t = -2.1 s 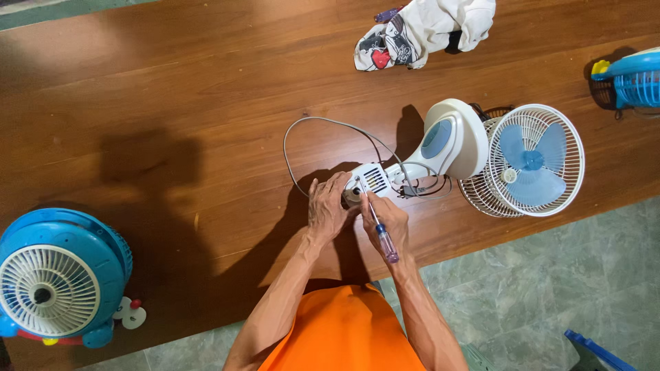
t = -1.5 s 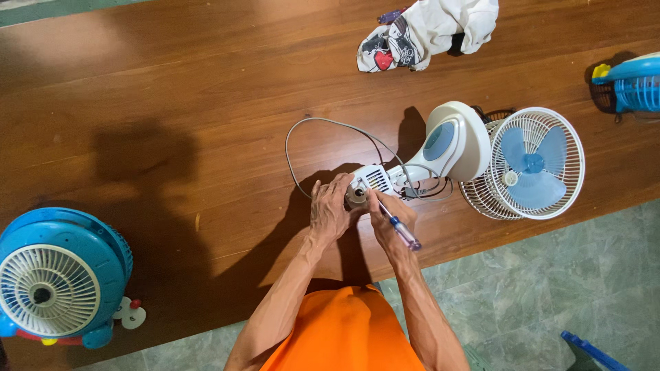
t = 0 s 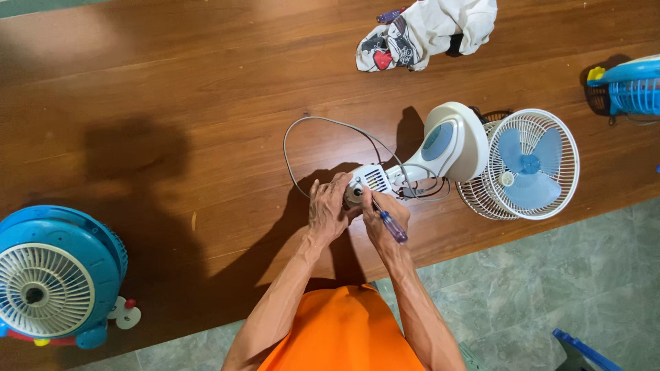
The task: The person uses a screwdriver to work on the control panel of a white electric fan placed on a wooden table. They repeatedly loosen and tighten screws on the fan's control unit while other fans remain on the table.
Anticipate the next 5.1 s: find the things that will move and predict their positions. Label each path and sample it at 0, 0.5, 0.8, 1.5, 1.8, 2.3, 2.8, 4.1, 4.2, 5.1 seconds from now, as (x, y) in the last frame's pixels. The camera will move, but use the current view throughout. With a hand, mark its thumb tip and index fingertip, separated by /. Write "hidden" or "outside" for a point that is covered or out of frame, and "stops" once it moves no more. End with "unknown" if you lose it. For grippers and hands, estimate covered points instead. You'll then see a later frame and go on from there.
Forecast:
screwdriver with purple handle: (385, 215) (391, 201) (366, 205) (396, 229) (386, 231) (391, 227) (397, 227) (394, 228) (393, 226) (408, 216)
left hand: (365, 207)/(349, 174) (364, 209)/(348, 175) (358, 206)/(348, 172) (356, 210)/(348, 174) (357, 207)/(348, 175) (356, 208)/(348, 174) (354, 206)/(348, 174) (349, 207)/(349, 174) (350, 208)/(349, 175) (354, 210)/(354, 177)
right hand: (364, 189)/(368, 197) (362, 185)/(368, 182) (356, 191)/(359, 186) (368, 194)/(371, 193) (365, 195)/(367, 194) (367, 193)/(368, 189) (369, 194)/(371, 192) (368, 196)/(371, 192) (368, 195)/(371, 191) (377, 192)/(377, 196)

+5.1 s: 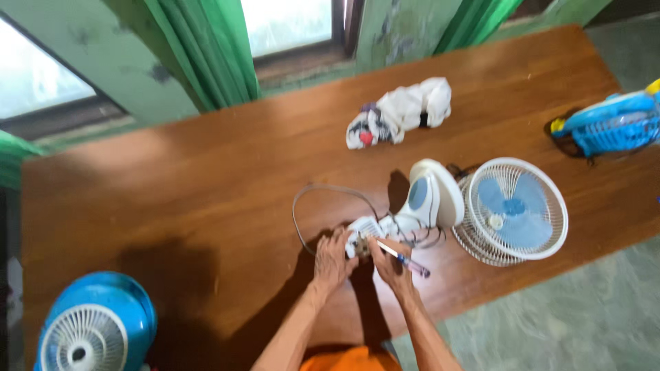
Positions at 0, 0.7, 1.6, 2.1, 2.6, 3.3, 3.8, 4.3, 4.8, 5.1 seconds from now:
screwdriver with purple handle: (402, 259) (406, 265) (403, 262) (395, 261) (403, 239) (398, 256) (398, 229) (408, 244) (383, 257) (394, 250)
right hand: (371, 239)/(373, 244) (378, 239)/(377, 241) (371, 242)/(374, 238) (366, 240)/(367, 237) (370, 234)/(369, 229) (369, 239)/(370, 237) (367, 229)/(367, 226) (373, 234)/(374, 235) (360, 238)/(363, 239) (363, 235)/(365, 233)

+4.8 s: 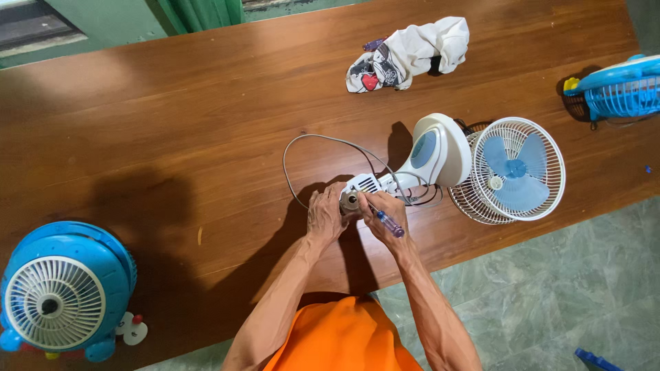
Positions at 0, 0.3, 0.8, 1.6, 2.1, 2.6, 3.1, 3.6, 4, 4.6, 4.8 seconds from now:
screwdriver with purple handle: (383, 216) (395, 210) (412, 200) (395, 211) (409, 209) (391, 218) (381, 221) (407, 200) (405, 211) (407, 198) (402, 191)
right hand: (360, 196)/(362, 197) (364, 193)/(365, 190) (373, 191)/(372, 190) (364, 194)/(364, 192) (374, 193)/(374, 191) (364, 199)/(365, 197) (360, 198)/(361, 196) (370, 191)/(367, 188) (371, 194)/(372, 192) (370, 190)/(369, 188) (367, 187)/(367, 184)

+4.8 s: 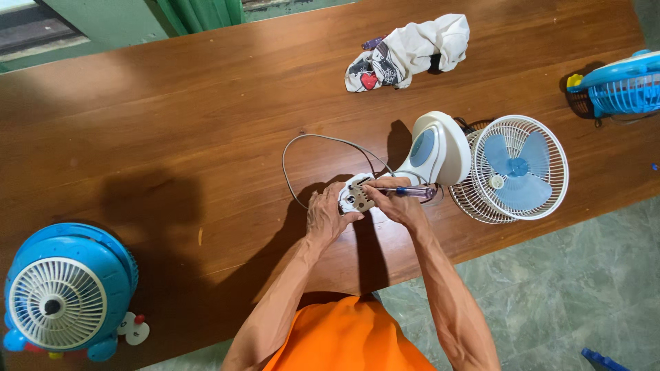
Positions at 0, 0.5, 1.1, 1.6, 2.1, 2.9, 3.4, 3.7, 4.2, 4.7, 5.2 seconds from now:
screwdriver with purple handle: (401, 191) (410, 202) (407, 192) (415, 193) (408, 194) (413, 189) (409, 192) (402, 177) (425, 181) (426, 260) (410, 276)
left hand: (361, 217)/(343, 183) (360, 218)/(342, 184) (361, 218)/(342, 184) (361, 218)/(341, 184) (360, 217)/(342, 184) (360, 218)/(342, 184) (361, 218)/(341, 182) (361, 218)/(342, 183) (360, 217)/(341, 183) (343, 240)/(330, 217) (340, 263)/(327, 246)
right hand: (366, 187)/(366, 184) (371, 190)/(371, 190) (368, 189)/(367, 186) (374, 186)/(373, 188) (369, 186)/(368, 186) (372, 185)/(371, 187) (370, 187)/(369, 184) (365, 181)/(366, 180) (382, 178)/(379, 188) (395, 224)/(393, 211) (382, 247)/(377, 234)

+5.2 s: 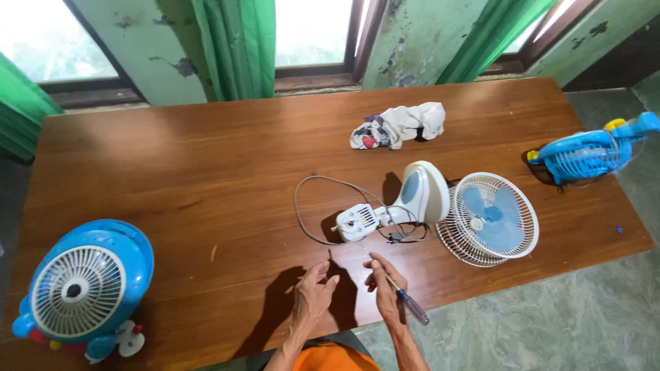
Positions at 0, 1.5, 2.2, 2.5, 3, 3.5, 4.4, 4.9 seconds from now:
screwdriver with purple handle: (400, 293) outside outside outside outside outside (636, 45) (561, 31)
left hand: (336, 278)/(326, 263) (574, 301)/(570, 307) outside outside outside outside (614, 59)/(609, 60) (558, 52)/(555, 52)
right hand: (375, 263)/(370, 254) (603, 329)/(585, 316) outside outside outside outside (619, 54)/(613, 63) (554, 45)/(550, 54)

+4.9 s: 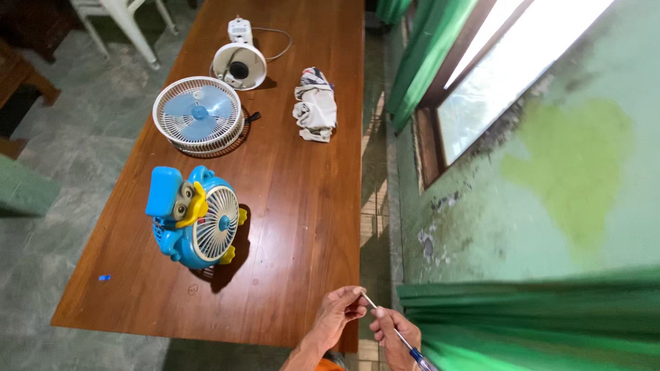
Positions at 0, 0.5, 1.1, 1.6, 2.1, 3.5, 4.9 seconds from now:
screwdriver with purple handle: (410, 348) (427, 252) (420, 168) (406, 97) (364, 44) (310, 4) (331, 18)
white fan body with motor and cord: (239, 57) (239, 57) (239, 57) (239, 57) (239, 57) (262, 66) (315, 71)
left hand: (356, 289)/(362, 293) (361, 229)/(366, 230) (360, 180)/(363, 181) (352, 104)/(355, 107) (320, 58)/(325, 60) (271, 47)/(246, 41) (319, 47)/(292, 54)
right hand: (379, 312)/(372, 315) (392, 236)/(384, 244) (383, 168)/(383, 179) (373, 99)/(372, 110) (338, 51)/(338, 62) (289, 14)/(290, 23) (309, 30)/(310, 34)

